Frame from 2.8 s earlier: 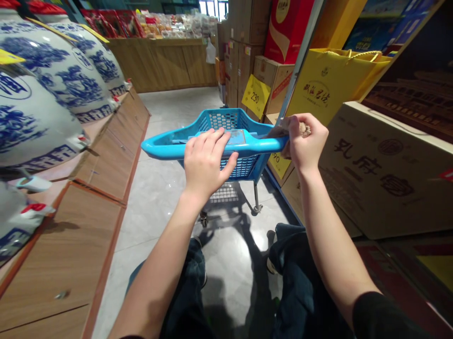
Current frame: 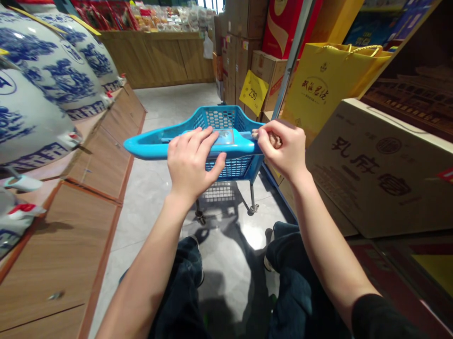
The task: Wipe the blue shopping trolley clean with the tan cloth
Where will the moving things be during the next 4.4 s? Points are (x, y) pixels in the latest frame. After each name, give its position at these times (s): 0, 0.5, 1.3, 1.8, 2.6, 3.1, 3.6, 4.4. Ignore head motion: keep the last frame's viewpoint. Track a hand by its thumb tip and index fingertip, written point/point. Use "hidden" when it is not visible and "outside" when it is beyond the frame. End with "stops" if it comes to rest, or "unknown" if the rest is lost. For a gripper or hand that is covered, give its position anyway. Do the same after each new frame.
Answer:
tan cloth: (265, 137) (273, 136) (278, 135) (275, 137) (279, 137) (278, 135) (274, 137) (252, 141)
right hand: (258, 130)/(259, 140) (267, 126)/(269, 137) (273, 119)/(274, 135) (264, 124)/(270, 140) (273, 120)/(273, 136) (274, 119)/(275, 136) (265, 126)/(265, 140) (225, 148)/(223, 137)

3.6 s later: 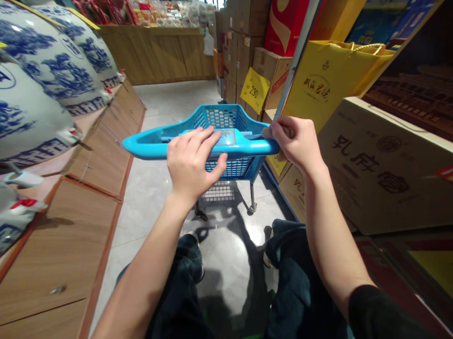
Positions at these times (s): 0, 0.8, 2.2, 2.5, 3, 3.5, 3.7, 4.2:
blue shopping trolley: (224, 149) (221, 149) (222, 149) (221, 149) (222, 149) (222, 149) (219, 150) (214, 152)
tan cloth: (277, 135) (255, 138) (264, 141) (244, 146) (260, 146) (279, 139) (265, 141) (270, 143)
left hand: (221, 158)/(222, 135) (219, 155)/(219, 134) (219, 157)/(220, 134) (219, 156)/(218, 134) (221, 156)/(219, 134) (219, 158)/(220, 135) (216, 155)/(215, 134) (213, 151)/(215, 135)
right hand: (268, 124)/(267, 138) (228, 145)/(225, 135) (261, 150)/(250, 134) (242, 155)/(235, 136) (241, 129)/(245, 141) (275, 110)/(268, 135) (263, 122)/(260, 136) (269, 126)/(264, 136)

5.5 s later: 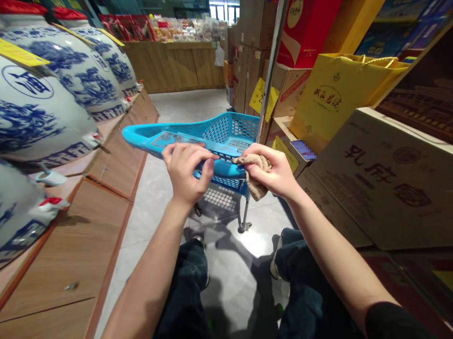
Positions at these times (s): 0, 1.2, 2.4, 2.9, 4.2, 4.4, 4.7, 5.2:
blue shopping trolley: (221, 155) (222, 159) (231, 164) (235, 166) (249, 184) (246, 179) (244, 173) (244, 169)
tan cloth: (256, 173) (256, 173) (243, 158) (243, 163) (245, 178) (245, 163) (245, 168) (242, 159)
left hand: (211, 157)/(216, 163) (216, 162)/(217, 172) (212, 162)/(209, 178) (211, 162)/(212, 176) (217, 173)/(216, 187) (218, 174)/(217, 185) (217, 173)/(214, 186) (225, 172)/(220, 181)
right hand: (247, 166)/(242, 164) (261, 171)/(250, 164) (243, 154)/(237, 152) (242, 156)/(236, 155) (251, 171)/(247, 163) (254, 146)/(251, 137) (249, 148)/(247, 143) (252, 149)/(247, 141)

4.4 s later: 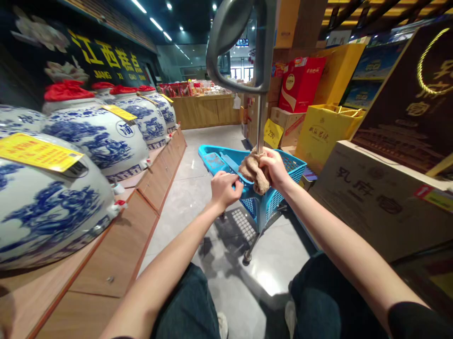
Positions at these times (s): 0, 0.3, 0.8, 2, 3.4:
tan cloth: (255, 171) (255, 176) (253, 170) (263, 180) (256, 172)
right hand: (260, 162)/(258, 158) (258, 164)/(257, 162) (259, 164)/(256, 160) (262, 173)/(256, 169) (260, 166)/(254, 161)

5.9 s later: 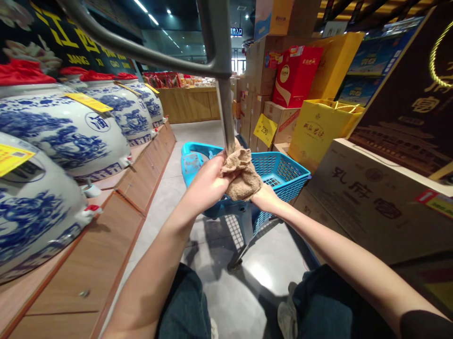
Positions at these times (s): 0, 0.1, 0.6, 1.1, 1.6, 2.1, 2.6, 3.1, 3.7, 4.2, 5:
blue shopping trolley: (251, 187) (252, 188) (251, 207) (261, 227) (271, 277) (257, 273) (252, 262) (253, 261) (254, 269) (256, 267) (262, 269)
tan cloth: (240, 174) (234, 175) (208, 181) (220, 187) (197, 279) (174, 265) (185, 253) (171, 208) (140, 138) (136, 139) (177, 228)
left hand: (240, 171)/(243, 168) (234, 172)/(235, 171) (210, 179)/(212, 174) (225, 184)/(221, 156) (198, 289)/(198, 246) (169, 268)/(185, 226) (180, 244)/(183, 221) (161, 199)/(165, 190) (122, 131)/(126, 138) (129, 141)/(135, 148) (179, 216)/(169, 215)
right hand: (240, 189)/(236, 189) (238, 190)/(236, 192) (208, 209)/(207, 206) (207, 229)/(207, 214) (202, 295)/(196, 276) (187, 279)/(183, 259) (182, 273)/(185, 255) (178, 251)/(180, 242) (178, 262)/(182, 252) (180, 261)/(183, 253) (182, 268)/(184, 253)

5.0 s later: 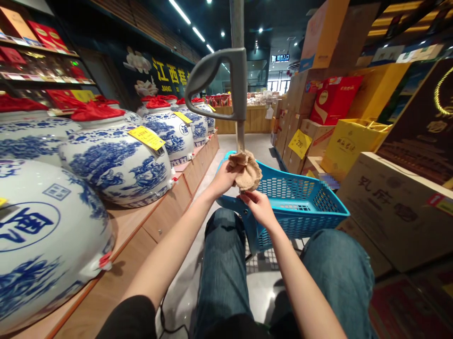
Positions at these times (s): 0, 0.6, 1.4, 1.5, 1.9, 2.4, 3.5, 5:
blue shopping trolley: (282, 205) (281, 205) (281, 205) (281, 205) (279, 206) (272, 205) (261, 200) (267, 207)
tan cloth: (245, 170) (243, 170) (245, 191) (242, 183) (246, 153) (220, 86) (238, 159) (237, 155)
left hand: (250, 162)/(241, 167) (247, 168)/(244, 168) (249, 184)/(248, 180) (247, 177)/(246, 174) (188, 94)/(194, 93) (171, 66)/(197, 80) (181, 73)/(196, 89) (169, 72)/(194, 87)
right hand: (240, 196)/(238, 196) (240, 197)/(238, 197) (248, 198)/(249, 168) (238, 198)/(244, 166) (253, 154)/(251, 134) (216, 82)/(222, 87) (229, 155)/(233, 152) (230, 154)/(232, 151)

